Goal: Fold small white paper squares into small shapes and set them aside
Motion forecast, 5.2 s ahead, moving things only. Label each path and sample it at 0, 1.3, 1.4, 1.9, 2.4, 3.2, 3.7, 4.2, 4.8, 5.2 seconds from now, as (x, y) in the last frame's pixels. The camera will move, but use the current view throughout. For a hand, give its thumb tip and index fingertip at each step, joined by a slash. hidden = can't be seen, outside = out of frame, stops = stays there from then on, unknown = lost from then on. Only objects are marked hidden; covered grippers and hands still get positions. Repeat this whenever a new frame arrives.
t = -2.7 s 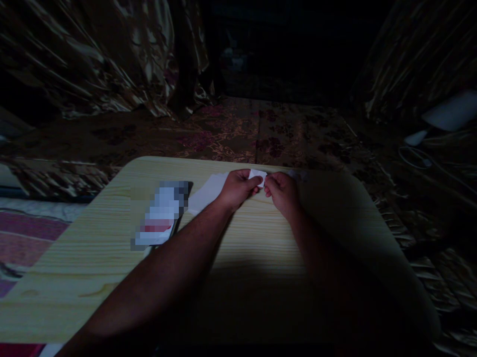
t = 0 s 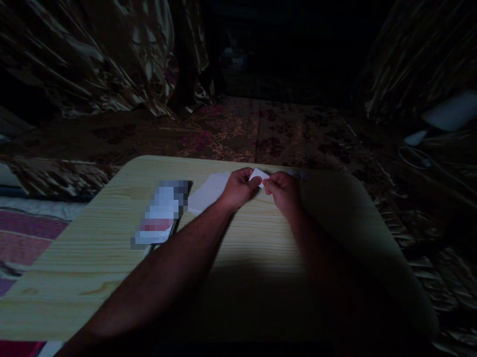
left hand: (266, 178)/(260, 182) (260, 175)/(254, 180) (261, 176)/(255, 179) (262, 183)/(257, 180) (264, 185)/(258, 182) (263, 181)/(262, 177) (265, 181)/(260, 179) (264, 182)/(259, 178) (264, 183)/(255, 172) (265, 180)/(258, 172)
right hand: (264, 179)/(268, 185) (260, 183)/(260, 180) (261, 181)/(261, 179) (265, 176)/(265, 178) (266, 176)/(266, 178) (264, 177)/(265, 178) (265, 177)/(266, 179) (265, 177)/(267, 179) (266, 178)/(268, 175) (264, 177)/(266, 179)

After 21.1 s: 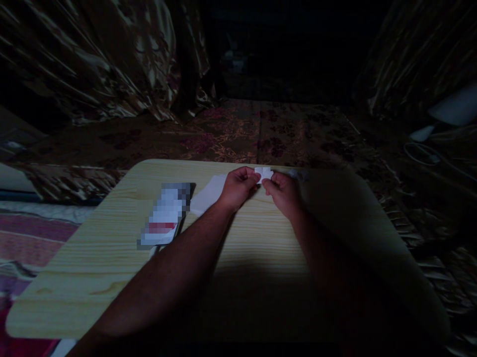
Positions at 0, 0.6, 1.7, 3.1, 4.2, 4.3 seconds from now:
right hand: (263, 180)/(268, 188) (267, 177)/(268, 175) (265, 179)/(270, 175) (264, 179)/(264, 178) stops

